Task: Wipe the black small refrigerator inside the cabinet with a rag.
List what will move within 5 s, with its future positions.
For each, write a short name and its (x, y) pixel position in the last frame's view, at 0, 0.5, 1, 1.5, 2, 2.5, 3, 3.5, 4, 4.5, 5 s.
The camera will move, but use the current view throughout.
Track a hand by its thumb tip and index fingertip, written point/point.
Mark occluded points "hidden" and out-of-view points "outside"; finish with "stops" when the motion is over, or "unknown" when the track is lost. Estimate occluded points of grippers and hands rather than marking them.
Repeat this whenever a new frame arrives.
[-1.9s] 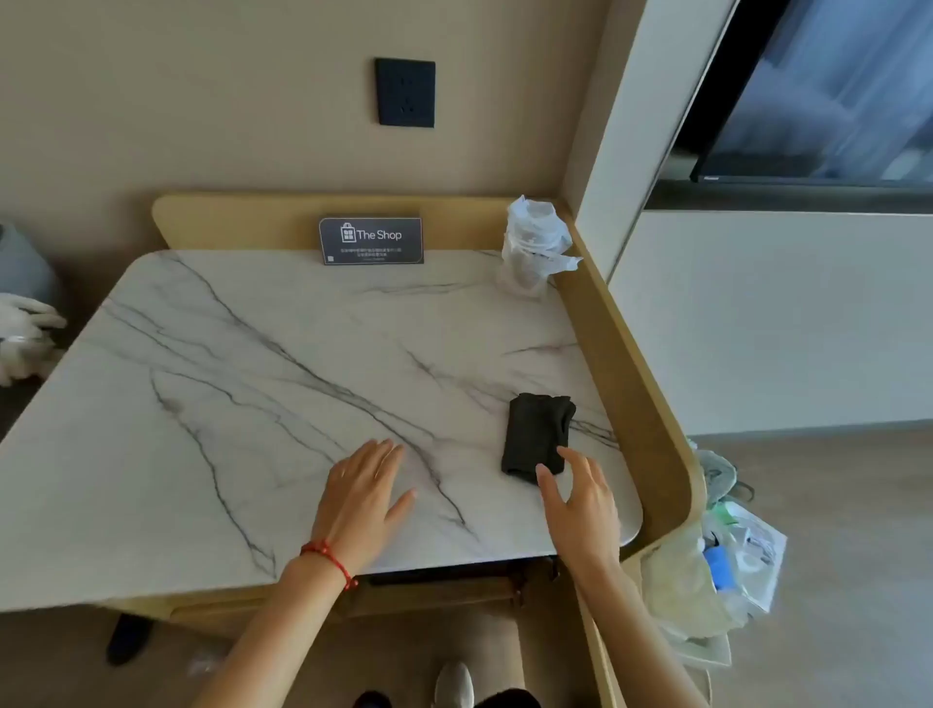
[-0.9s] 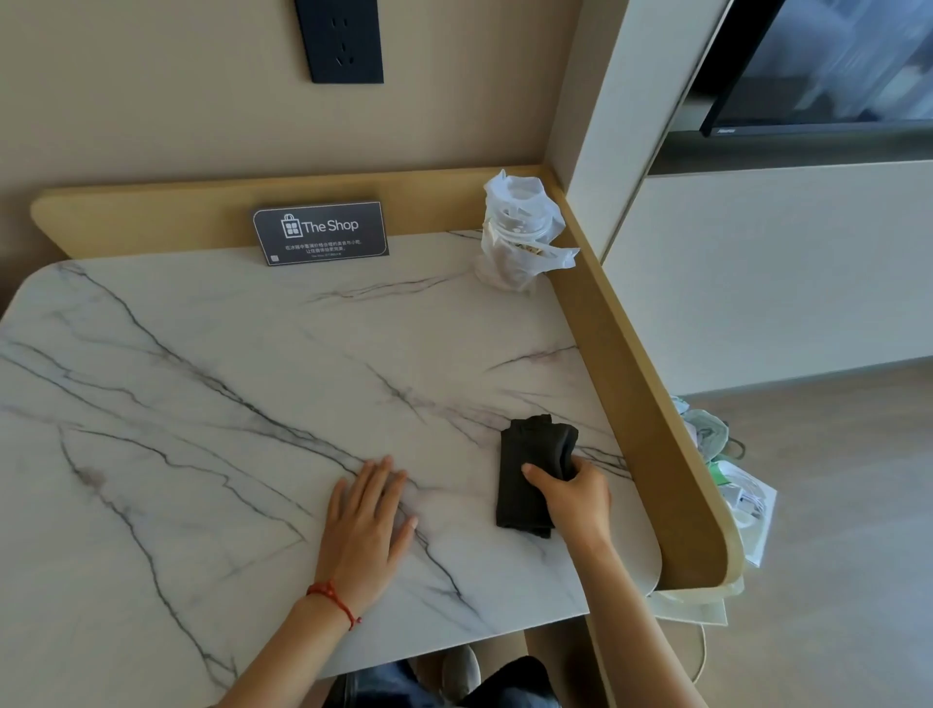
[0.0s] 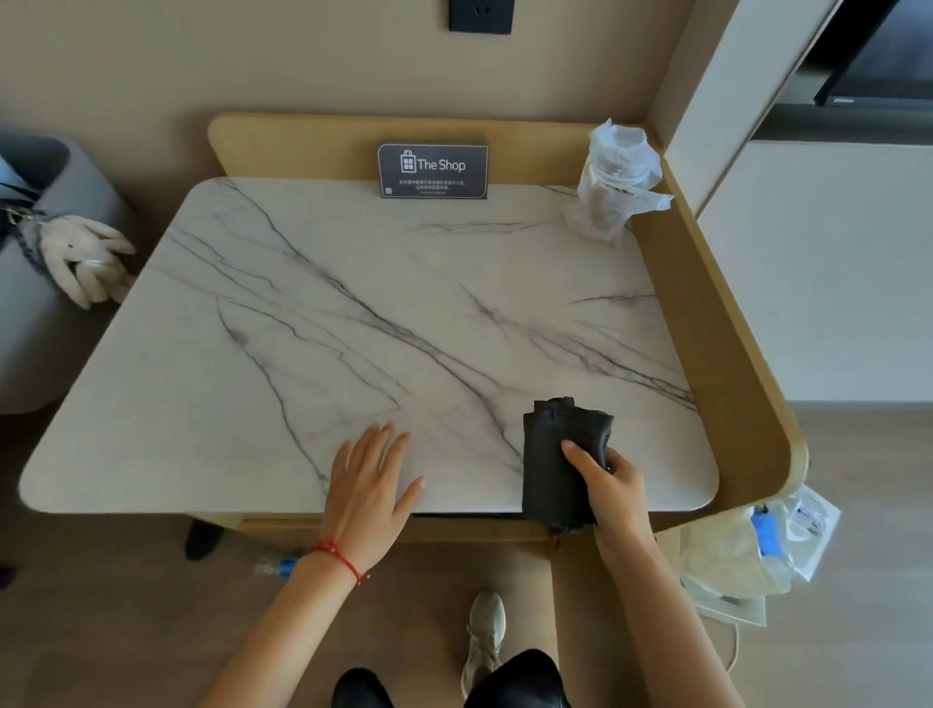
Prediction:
dark gray rag: (563, 461) (445, 600) (466, 609) (467, 559) (482, 514) (467, 491) (441, 486) (452, 487) (437, 483) (489, 487) (520, 489)
left hand: (420, 458)/(399, 454) (298, 563)/(301, 534) (347, 574)/(344, 539) (388, 547)/(382, 517) (400, 514)/(393, 495) (393, 503)/(383, 494) (393, 502)/(380, 495) (393, 503)/(382, 496) (393, 503)/(382, 495) (394, 505)/(382, 495) (432, 506)/(428, 492)
right hand: (563, 438)/(567, 444) (452, 573)/(458, 580) (470, 592)/(476, 590) (467, 550)/(472, 548) (479, 512)/(484, 515) (459, 494)/(475, 489) (430, 490)/(444, 486) (443, 488)/(456, 492) (427, 488)/(442, 482) (480, 489)/(500, 484) (513, 492)/(540, 489)

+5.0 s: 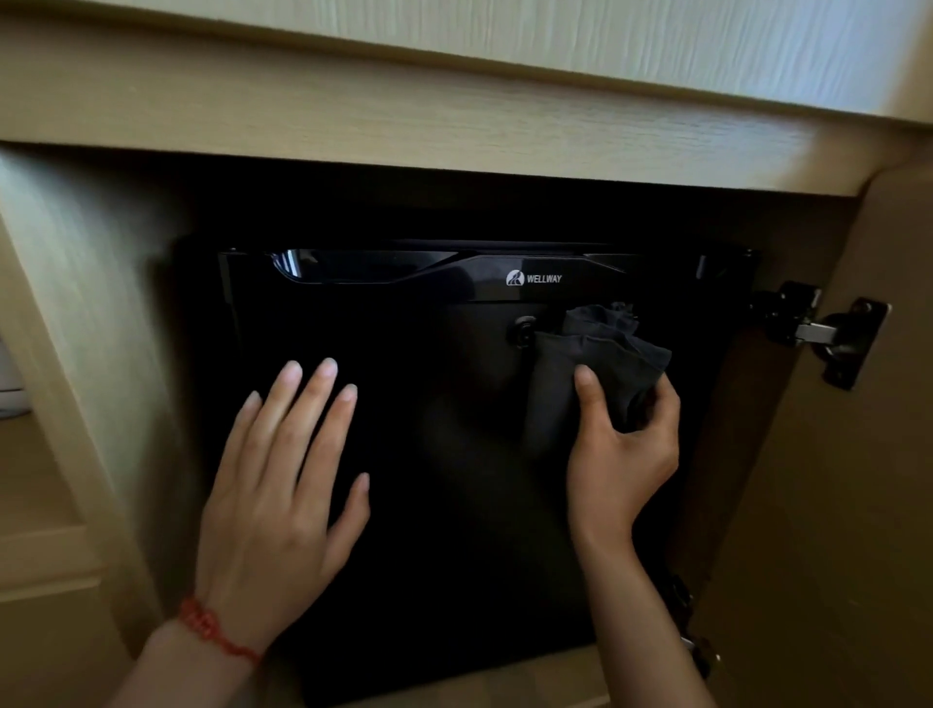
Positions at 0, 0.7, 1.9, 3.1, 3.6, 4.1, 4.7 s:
dark gray rag: (595, 372) (604, 387) (612, 382) (464, 438) (575, 442) (483, 473) (602, 486)
left hand: (356, 453)/(338, 375) (381, 468)/(363, 391) (373, 481)/(358, 406) (351, 524)/(334, 452) (349, 532)/(331, 456) (339, 540)/(326, 461) (354, 540)/(336, 466)
right hand: (583, 366)/(644, 350) (596, 379)/(647, 348) (585, 367)/(647, 346) (423, 439)/(483, 404) (551, 436)/(604, 413) (460, 462)/(515, 439) (597, 473)/(634, 460)

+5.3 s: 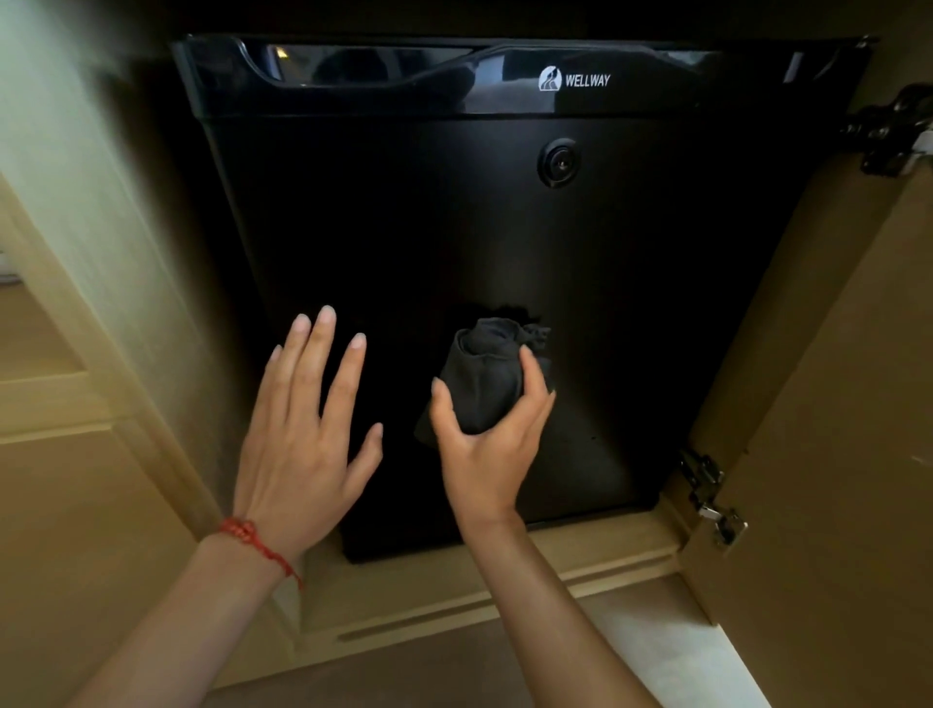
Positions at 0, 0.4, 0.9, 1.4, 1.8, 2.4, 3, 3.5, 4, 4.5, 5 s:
dark gray rag: (488, 377) (597, 392) (500, 418) (586, 423) (585, 446) (488, 473) (613, 467) (599, 456) (518, 485) (511, 578) outside
left hand: (373, 408)/(348, 329) (376, 410)/(350, 331) (374, 411)/(352, 331) (370, 414)/(351, 336) (377, 421)/(355, 345) (376, 436)/(360, 360) (390, 448)/(375, 375) (394, 455)/(379, 382) (385, 466)/(375, 394) (411, 577)/(400, 497) outside/(434, 674)
right hand: (437, 380)/(514, 345) (565, 383)/(637, 371) (481, 416)/(544, 397) (591, 416)/(632, 417) (587, 438)/(623, 443) (490, 463)/(531, 450) (619, 460)/(653, 468) (610, 441)/(648, 450) (522, 475)/(561, 468) (509, 548)/(542, 532) (607, 690)/(638, 661)

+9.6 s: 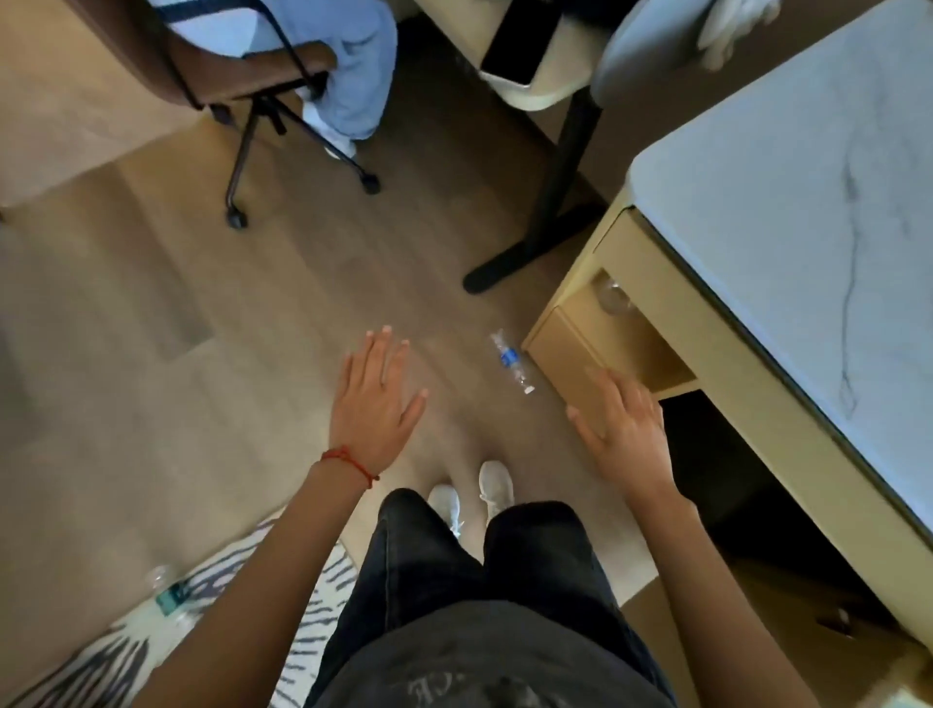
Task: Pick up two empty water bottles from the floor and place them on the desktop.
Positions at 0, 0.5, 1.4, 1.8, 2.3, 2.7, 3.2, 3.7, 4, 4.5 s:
left hand: (422, 390)/(399, 355) (338, 441)/(303, 422) (277, 394)/(260, 366) (359, 315)/(358, 280) (518, 297)/(534, 272) (543, 313)/(568, 310) (529, 351)/(553, 352) (521, 379)/(536, 375) (514, 379)/(528, 377) (502, 381)/(520, 374)
right hand: (571, 408)/(590, 375) (496, 384)/(501, 350) (437, 366)/(451, 336) (502, 368)/(526, 342) (587, 394)/(625, 384) (569, 431)/(600, 453) (500, 437)/(515, 463) (476, 435)/(483, 453) (472, 430)/(479, 446) (465, 418)/(475, 432)

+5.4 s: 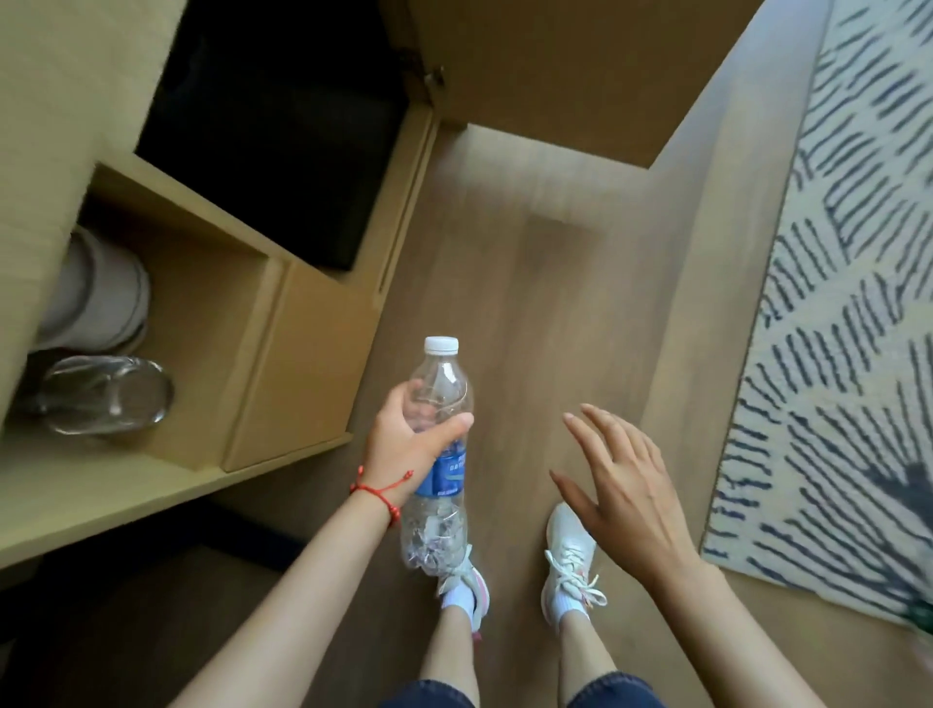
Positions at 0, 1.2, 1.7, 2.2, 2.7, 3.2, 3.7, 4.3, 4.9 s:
clear water bottle with blue label: (437, 455) outside outside outside outside outside (898, 553) outside outside
clear water bottle with green label: (923, 616) (923, 616) (923, 616) (923, 616) (923, 616) (923, 616) outside outside outside
left hand: (475, 418)/(428, 379) outside outside outside outside outside (927, 547)/(907, 528) outside outside
right hand: (558, 466)/(571, 418) outside outside outside outside outside outside outside outside

